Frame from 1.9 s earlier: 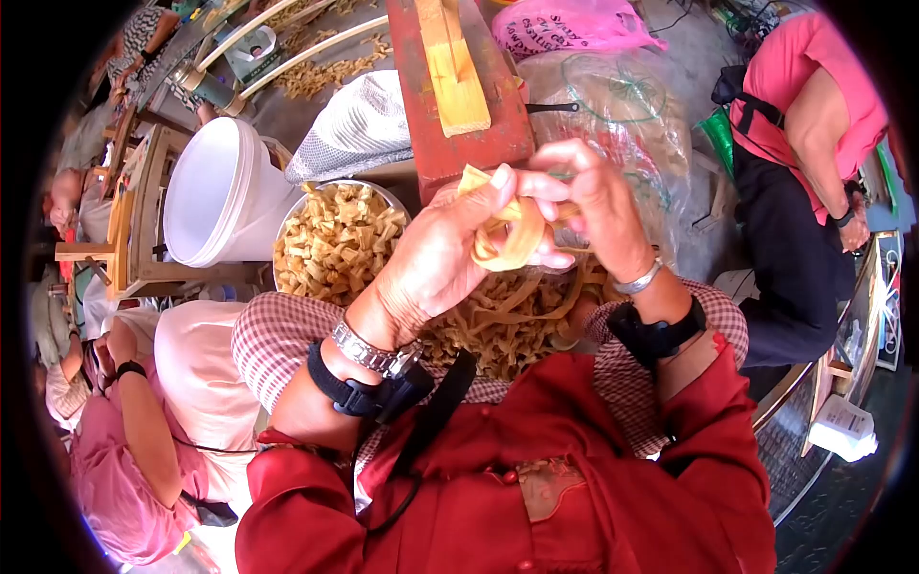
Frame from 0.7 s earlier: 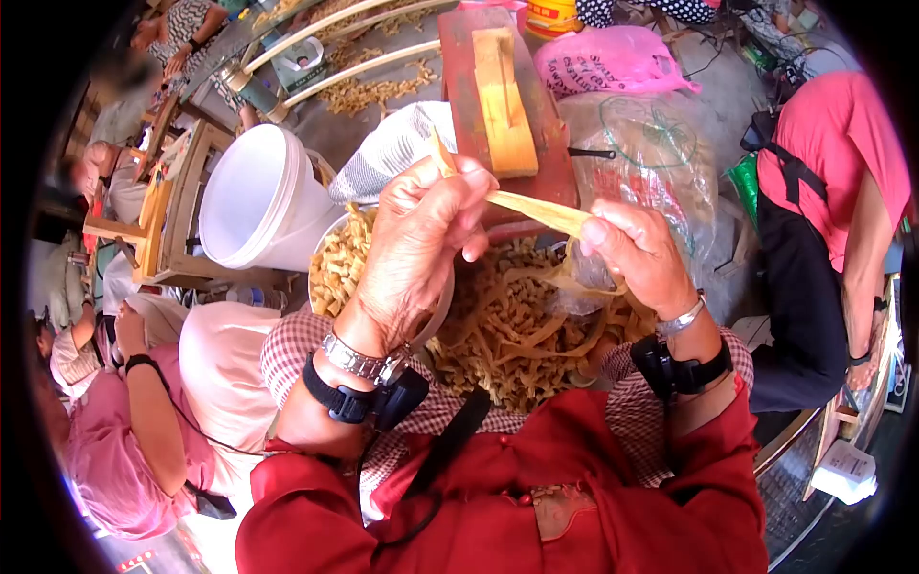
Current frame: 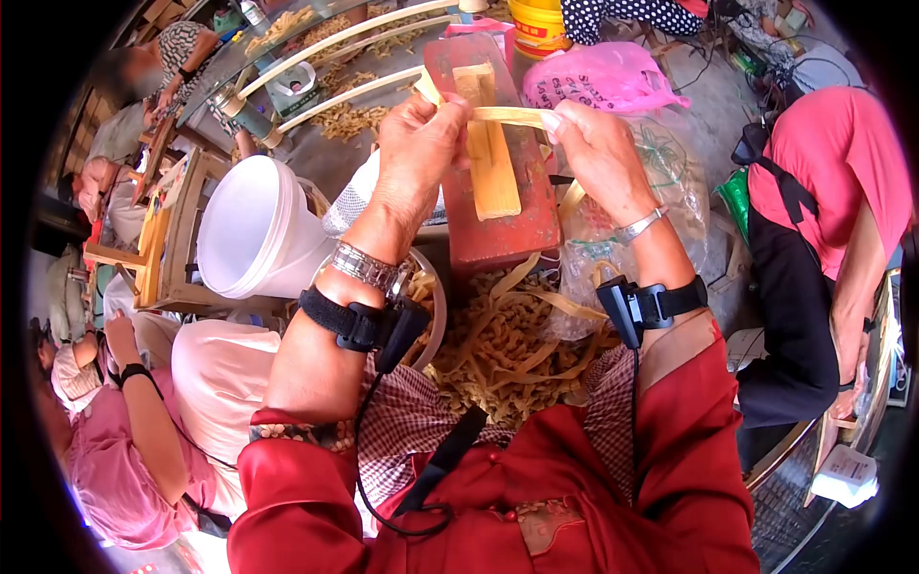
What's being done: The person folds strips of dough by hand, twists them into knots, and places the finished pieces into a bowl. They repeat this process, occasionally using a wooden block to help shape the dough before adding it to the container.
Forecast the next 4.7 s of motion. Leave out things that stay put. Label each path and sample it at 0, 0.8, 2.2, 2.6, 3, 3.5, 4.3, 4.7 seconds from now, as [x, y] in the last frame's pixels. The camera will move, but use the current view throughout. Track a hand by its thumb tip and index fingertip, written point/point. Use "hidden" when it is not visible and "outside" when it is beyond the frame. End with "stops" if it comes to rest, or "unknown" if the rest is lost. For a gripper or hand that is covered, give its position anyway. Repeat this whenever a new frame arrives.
long yellow dough strip: [514, 116] [532, 165] [489, 295] [509, 270] [499, 297] [506, 250] [504, 263] [517, 137]
left hand: [467, 103]/[470, 110] [531, 290]/[510, 301] [503, 251]/[502, 239] [516, 261]/[535, 226] [485, 224]/[537, 246] [431, 193]/[470, 225] [459, 226]/[463, 230] [458, 111]/[464, 122]
right hand: [550, 117]/[561, 134] [545, 174]/[544, 200] [499, 269]/[488, 267] [538, 235]/[513, 253] [535, 243]/[519, 242] [548, 246]/[553, 268] [527, 267]/[532, 292] [544, 132]/[554, 159]

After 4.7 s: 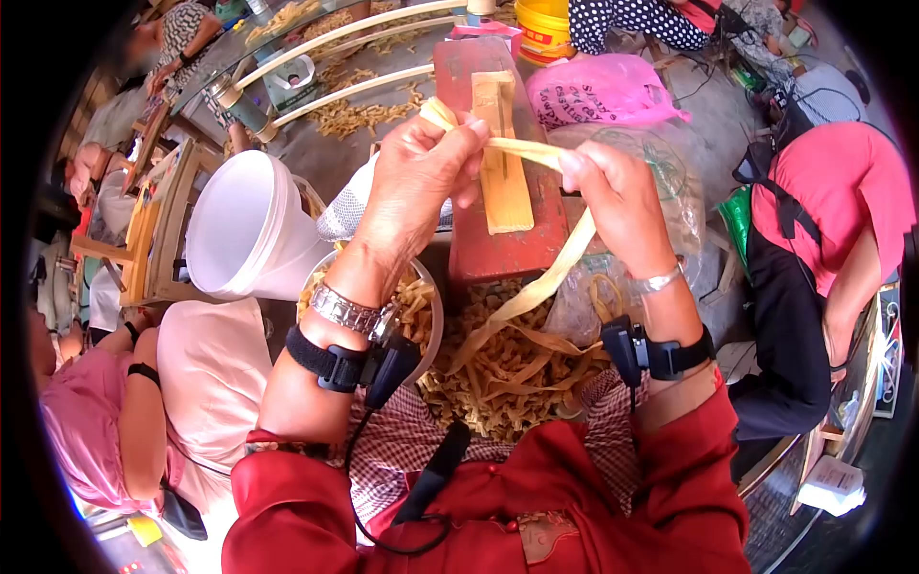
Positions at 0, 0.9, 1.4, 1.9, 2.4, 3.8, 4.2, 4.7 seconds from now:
long yellow dough strip: [543, 155] [542, 194] [553, 298] [519, 302] [523, 275] [512, 261] [537, 144] [556, 161]
knotted dough piece: hidden hidden hidden hidden hidden [412, 218] [441, 114] [475, 212]
left hand: [485, 123]/[489, 136] [535, 299]/[514, 321] [541, 308]/[549, 321] [515, 282]/[513, 272] [514, 289]/[541, 241] [470, 212]/[476, 222] [482, 113]/[487, 129] [507, 233]/[488, 259]
right hand: [570, 152]/[575, 179] [556, 208]/[561, 220] [542, 317]/[536, 305] [526, 255]/[504, 283] [545, 260]/[515, 265] [539, 274]/[542, 291] [576, 150]/[581, 181] [571, 172]/[564, 203]

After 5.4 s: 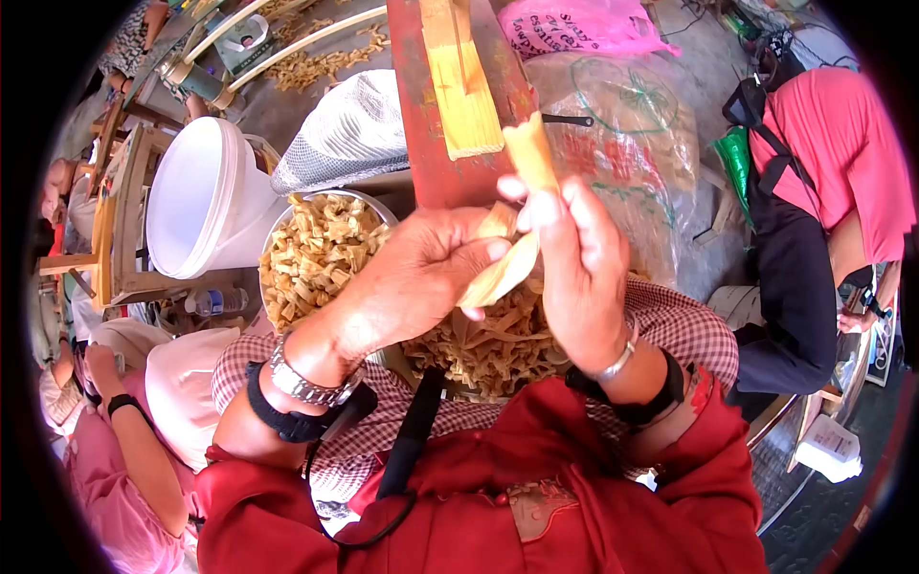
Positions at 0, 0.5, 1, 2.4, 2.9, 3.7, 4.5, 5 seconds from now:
long yellow dough strip: [520, 244] [478, 251] [454, 222] [488, 193] [470, 198] [516, 72] [481, 268] [466, 250]
knotted dough piece: hidden hidden hidden [391, 178] [359, 149] [381, 87] hidden hidden
left hand: [510, 245]/[527, 251] [458, 227]/[457, 203] [439, 168]/[481, 149] [388, 130]/[442, 162] [416, 147]/[421, 153] [401, 79]/[395, 108] [474, 255]/[485, 266] [441, 236]/[453, 219]
right hand: [543, 195]/[524, 207] [489, 200]/[473, 226] [484, 196]/[470, 191] [526, 210]/[537, 213] [505, 215]/[510, 229] [539, 80]/[541, 102] [413, 363]/[431, 356] [474, 205]/[464, 241]

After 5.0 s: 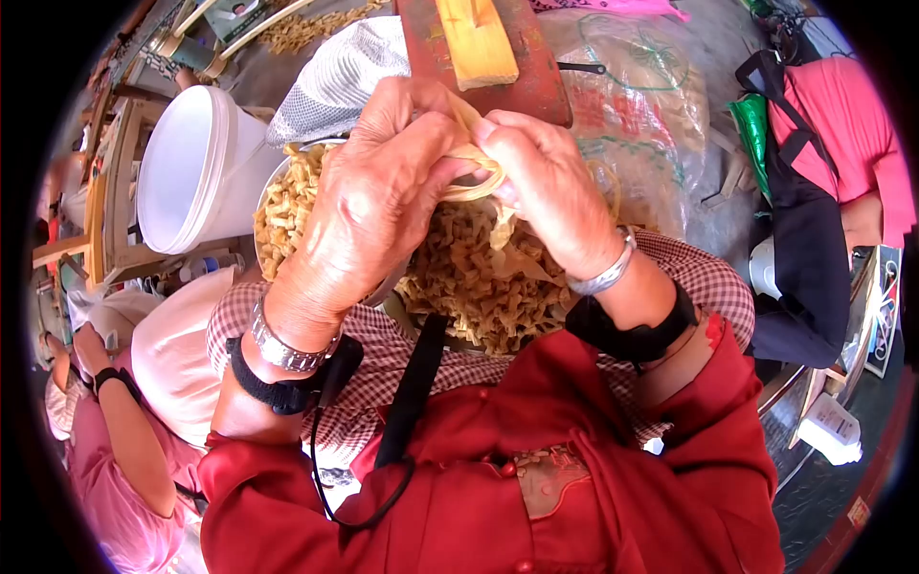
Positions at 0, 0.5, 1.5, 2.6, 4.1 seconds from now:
long yellow dough strip: [481, 175] [462, 175] [495, 143] [508, 22] [501, 197]
knotted dough piece: hidden hidden [388, 116] outside hidden
left hand: [453, 158]/[468, 139] [447, 136]/[486, 101] [376, 53]/[445, 75] outside [469, 159]/[485, 146]
right hand: [490, 126]/[477, 169] [485, 137]/[463, 152] [540, 157]/[544, 167] [544, 37]/[544, 59] [507, 141]/[492, 182]

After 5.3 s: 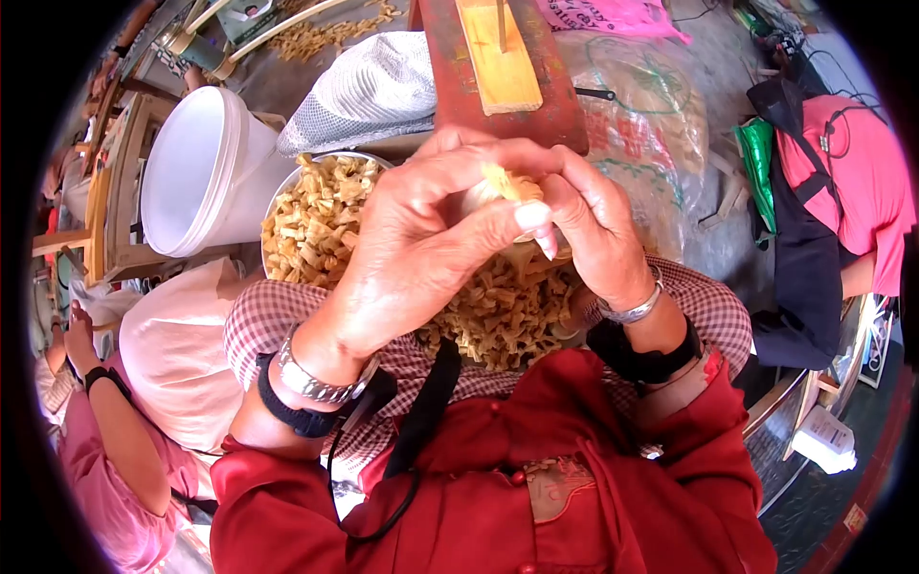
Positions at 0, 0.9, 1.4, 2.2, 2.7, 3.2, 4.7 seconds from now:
long yellow dough strip: [510, 189] [527, 212] [514, 207] [532, 29] [442, 232] [496, 261] [518, 179]
knotted dough piece: hidden [453, 176] [444, 147] outside hidden hidden hidden
left hand: [537, 220]/[539, 149] [447, 115]/[519, 160] [513, 176]/[496, 175] outside/[462, 0] [505, 244]/[489, 236] [519, 231]/[520, 208] [566, 201]/[578, 153]
right hand: [546, 175]/[515, 183] [568, 219]/[568, 223] [526, 220]/[525, 232] [572, 34]/[571, 50] [505, 250]/[513, 246] [453, 414]/[453, 391] [556, 158]/[513, 153]

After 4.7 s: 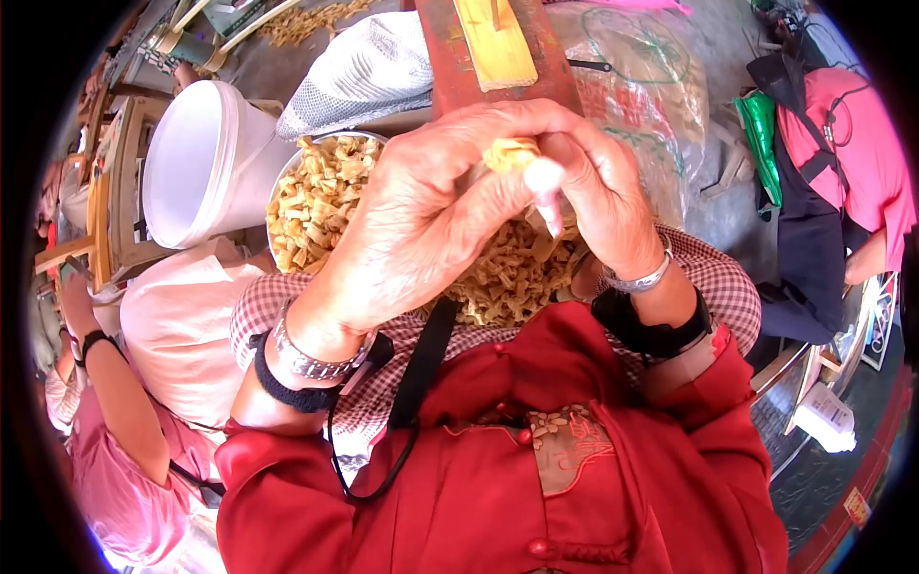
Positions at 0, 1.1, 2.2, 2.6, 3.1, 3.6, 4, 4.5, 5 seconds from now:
long yellow dough strip: [513, 155] [532, 204] [533, 4] outside [647, 141] [617, 257] [602, 221] [604, 186] [618, 99]
knotted dough piece: hidden [444, 197] outside outside [489, 194] hidden hidden hidden hidden
left hand: [557, 176]/[570, 129] [419, 100]/[531, 165] outside outside [500, 220]/[485, 197] [511, 368]/[512, 370] [509, 365]/[507, 372] [530, 365]/[527, 374] [536, 355]/[531, 360]
right hand: [548, 134]/[508, 129] [590, 215]/[612, 216] [593, 35]/[601, 70] [552, 5]/[573, 22] [659, 59]/[645, 90] [680, 180]/[649, 198] [705, 161]/[678, 168] [705, 123]/[684, 132] [674, 35]/[654, 40]

